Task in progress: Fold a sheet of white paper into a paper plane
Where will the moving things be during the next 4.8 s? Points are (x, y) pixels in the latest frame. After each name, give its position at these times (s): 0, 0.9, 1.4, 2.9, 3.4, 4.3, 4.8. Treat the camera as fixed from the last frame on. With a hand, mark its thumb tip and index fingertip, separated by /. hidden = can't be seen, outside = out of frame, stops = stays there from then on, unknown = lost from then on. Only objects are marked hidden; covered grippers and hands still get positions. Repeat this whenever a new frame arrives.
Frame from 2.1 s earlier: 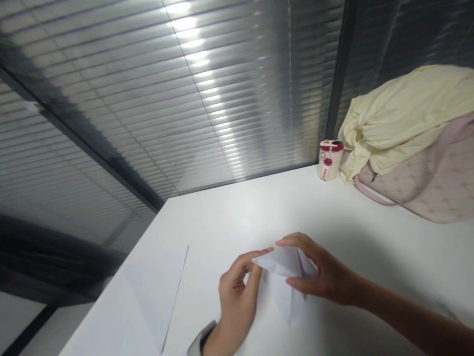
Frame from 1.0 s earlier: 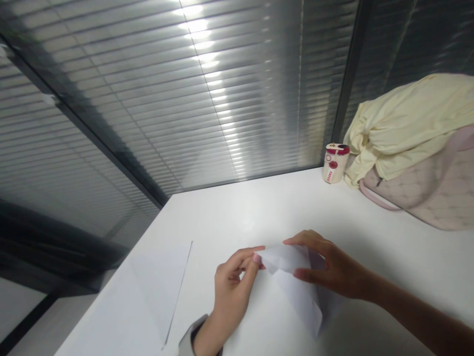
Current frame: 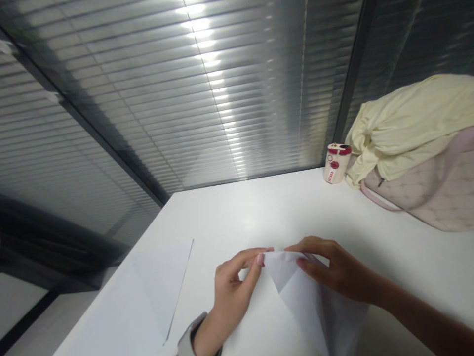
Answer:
folded white paper with printed text: (314, 297) (316, 298) (311, 300) (297, 309) stops
left hand: (262, 258)/(269, 254) (262, 254)/(267, 254) (263, 256)/(267, 248) (271, 256)/(275, 258) (271, 256)/(275, 260) (272, 256)/(276, 259) (278, 259)/(277, 266)
right hand: (298, 264)/(287, 258) (300, 267)/(282, 255) (294, 262)/(280, 251) (287, 265)/(292, 282) (288, 267)/(295, 287) (289, 267)/(289, 285) (287, 272)/(285, 282)

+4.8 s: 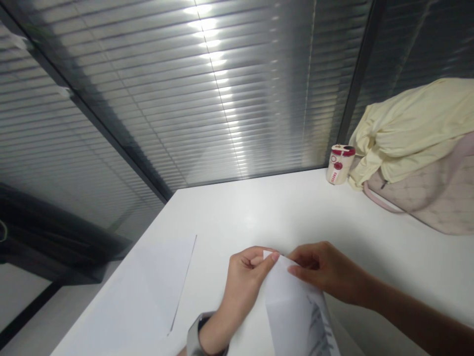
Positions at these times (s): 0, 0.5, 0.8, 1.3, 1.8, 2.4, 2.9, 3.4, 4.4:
folded white paper with printed text: (298, 307) (294, 303) (296, 305) (296, 306) (299, 306) (308, 310) stops
left hand: (281, 254)/(280, 262) (282, 253)/(283, 260) (281, 249)/(279, 262) (280, 247)/(277, 261) (277, 245)/(276, 259) (277, 241)/(272, 260) (274, 239)/(273, 261) (284, 251)/(282, 256) (279, 247)/(284, 251)
right hand: (290, 268)/(287, 278) (290, 265)/(289, 272) (289, 266)/(291, 268) (293, 264)/(292, 267) (291, 260)/(290, 262) (292, 263)/(289, 260) (293, 265)/(292, 261) stops

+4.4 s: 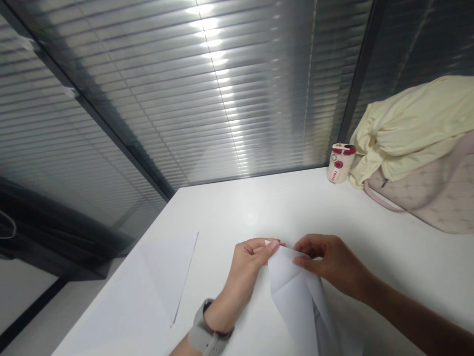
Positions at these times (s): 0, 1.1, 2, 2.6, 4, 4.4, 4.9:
folded white paper with printed text: (304, 302) (307, 301) (305, 305) (312, 298) (307, 275) (305, 268) (302, 262)
left hand: (279, 243)/(283, 248) (274, 239)/(283, 247) (292, 259)/(288, 257) (297, 267)/(303, 265) (285, 282)/(301, 274) (283, 283)/(301, 273) (288, 285)/(300, 272)
right hand: (296, 261)/(293, 259) (297, 265)/(295, 259) (297, 266)/(294, 262) (303, 261)/(290, 252) (306, 264)/(299, 262) (312, 265)/(299, 261) (317, 266)/(303, 263)

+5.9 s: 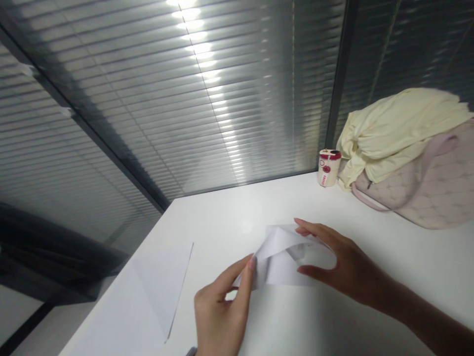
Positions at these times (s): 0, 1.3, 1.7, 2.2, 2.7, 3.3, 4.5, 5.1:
folded white paper with printed text: (283, 258) (316, 304) (312, 307) (316, 312) (316, 311) (312, 292) (314, 292) (318, 282)
left hand: (253, 266)/(255, 263) (290, 266)/(292, 272) (294, 265)/(295, 280) (298, 268)/(294, 290) (297, 262)/(289, 283) (291, 244)/(282, 261) (290, 244)/(280, 264) (294, 254)/(289, 268)
right hand: (302, 259)/(298, 222) (292, 244)/(289, 249) (293, 255)/(284, 248) (293, 252)/(292, 256) (289, 245)/(291, 251) (281, 230)/(283, 236) (280, 227)/(284, 234) (281, 223)/(285, 228)

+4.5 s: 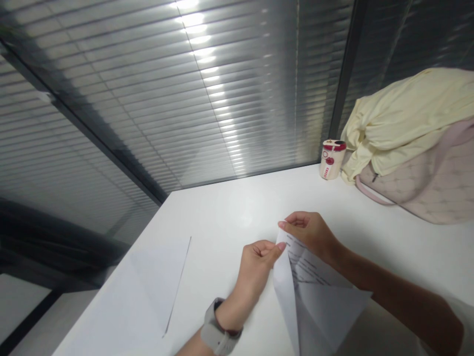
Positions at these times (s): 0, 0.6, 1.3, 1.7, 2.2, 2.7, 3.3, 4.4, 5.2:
folded white paper with printed text: (314, 293) (319, 281) (319, 289) (324, 296) (315, 294) (310, 299) (316, 291) (319, 281) (315, 267)
left hand: (289, 242)/(279, 262) (293, 253)/(288, 267) (295, 254)/(285, 269) (296, 256)/(280, 273) (294, 260)/(272, 275) (291, 264)/(271, 279) (290, 257)/(265, 273) (282, 257)/(282, 270) (288, 274)/(291, 271)
right hand: (279, 224)/(283, 230) (281, 219)/(285, 224) (278, 227)/(282, 229) (279, 234)/(283, 239) (282, 253)/(275, 230) (289, 248)/(293, 251) (278, 243)/(283, 245) (283, 236)/(286, 237) (285, 235)/(287, 234)

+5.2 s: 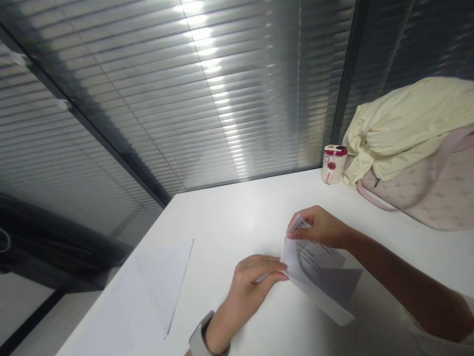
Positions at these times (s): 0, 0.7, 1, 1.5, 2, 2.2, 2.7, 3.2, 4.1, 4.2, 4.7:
folded white paper with printed text: (317, 270) (310, 267) (310, 268) (308, 270) (307, 272) (307, 273) (304, 273) (289, 241) (298, 276) (292, 281) (289, 282)
left hand: (290, 277)/(292, 274) (281, 268)/(282, 273) (276, 257)/(269, 256) (279, 258)/(277, 261) (281, 260)/(281, 270) (282, 261)/(282, 270) (275, 252)/(278, 265) (264, 250)/(267, 257) (273, 284)/(281, 293) (271, 287)/(280, 299) (265, 294)/(280, 292)
right hand: (287, 237)/(289, 237) (285, 239)/(286, 239) (281, 244)/(285, 242) (284, 229)/(289, 235) (288, 222)/(289, 226) (288, 222)/(290, 226) (285, 223)/(287, 229) (297, 241)/(292, 204) (319, 307)/(306, 305) (320, 303)/(304, 300) (316, 302)/(305, 294)

